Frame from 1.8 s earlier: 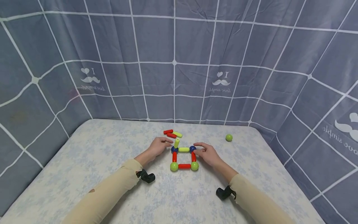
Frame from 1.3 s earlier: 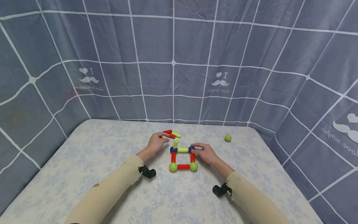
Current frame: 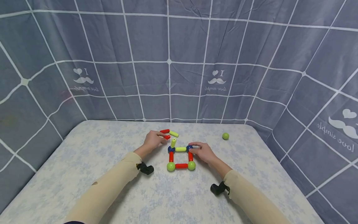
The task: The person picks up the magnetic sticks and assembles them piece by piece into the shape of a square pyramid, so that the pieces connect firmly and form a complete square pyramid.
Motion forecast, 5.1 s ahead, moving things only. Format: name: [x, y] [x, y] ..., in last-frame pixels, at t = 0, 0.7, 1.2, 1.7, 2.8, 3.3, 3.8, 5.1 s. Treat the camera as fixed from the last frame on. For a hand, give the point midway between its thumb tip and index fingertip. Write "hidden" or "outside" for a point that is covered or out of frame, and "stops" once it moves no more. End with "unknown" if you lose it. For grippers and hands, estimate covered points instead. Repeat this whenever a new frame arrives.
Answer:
red magnetic stick: [166, 136] [164, 142] [166, 150] [173, 157] [169, 151] [173, 144] [176, 142] [176, 141]
lime magnetic stick: [173, 143] [173, 143] [173, 143] [173, 143] [178, 139] [190, 141] [194, 143] [194, 143]
left hand: [165, 139] [162, 144] [165, 150] [170, 157] [165, 156] [169, 147] [172, 145] [171, 133]
right hand: [187, 148] [187, 147] [187, 148] [187, 147] [190, 152] [195, 163] [191, 163] [191, 163]

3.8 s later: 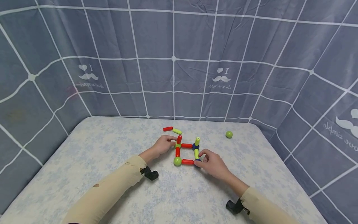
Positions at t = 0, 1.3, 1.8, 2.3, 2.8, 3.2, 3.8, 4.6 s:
lime magnetic stick: [177, 131] [177, 131] [177, 133] [173, 133] [168, 133] [171, 142] [180, 150] [179, 153]
left hand: [175, 142] [174, 131] [173, 134] [170, 134] [165, 136] [169, 143] [177, 151] [177, 155]

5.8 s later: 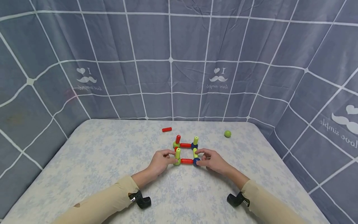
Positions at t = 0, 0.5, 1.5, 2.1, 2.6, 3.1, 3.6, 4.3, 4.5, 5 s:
red magnetic stick: [178, 139] [178, 139] [179, 139] [188, 138] [193, 139] stops
lime magnetic stick: [178, 153] [178, 153] [177, 152] [174, 144] [177, 141] stops
lime magnetic stick: [196, 141] [196, 141] [197, 142] [198, 151] stops
left hand: [176, 158] [176, 159] [175, 157] [170, 148] [173, 144] [168, 137] [166, 128] [163, 133] stops
right hand: [193, 159] [198, 151] [194, 146] [196, 158] stops

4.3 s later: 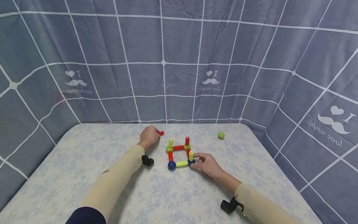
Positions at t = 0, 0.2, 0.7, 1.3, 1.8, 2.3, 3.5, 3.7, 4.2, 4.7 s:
red magnetic stick: [160, 133] [160, 134] [160, 134] [161, 139] [165, 148] [173, 154] stops
lime magnetic stick: [191, 156] [191, 156] [191, 156] [191, 156] [191, 156] [191, 156] [190, 156] [190, 157] [187, 154] [184, 154]
left hand: [157, 136] [156, 137] [158, 136] [159, 140] [164, 148] [170, 155] stops

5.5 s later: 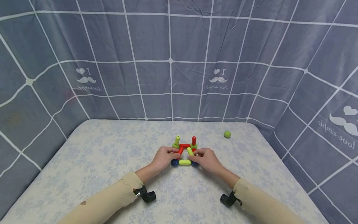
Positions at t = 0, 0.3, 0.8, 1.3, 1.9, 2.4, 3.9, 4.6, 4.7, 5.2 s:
left hand: [178, 153] [175, 148] [177, 139] [179, 142] [180, 145] [180, 145] [176, 144] stops
right hand: [188, 157] [193, 149] [192, 141] [188, 143] [187, 146] [187, 146] [198, 142] [219, 132] [221, 132] [226, 132]

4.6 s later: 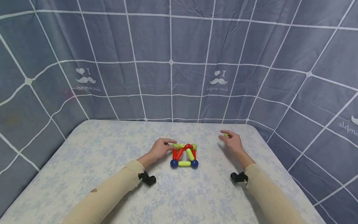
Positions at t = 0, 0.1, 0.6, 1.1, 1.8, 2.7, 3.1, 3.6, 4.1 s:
green magnetic ball: [226, 135] [226, 135] [226, 136] [226, 135] [226, 137] [213, 135] [202, 137] [191, 142] [186, 145]
right hand: [218, 134] [220, 133] [226, 133] [226, 135] [225, 136] [211, 135] [200, 137] [188, 142] [183, 145]

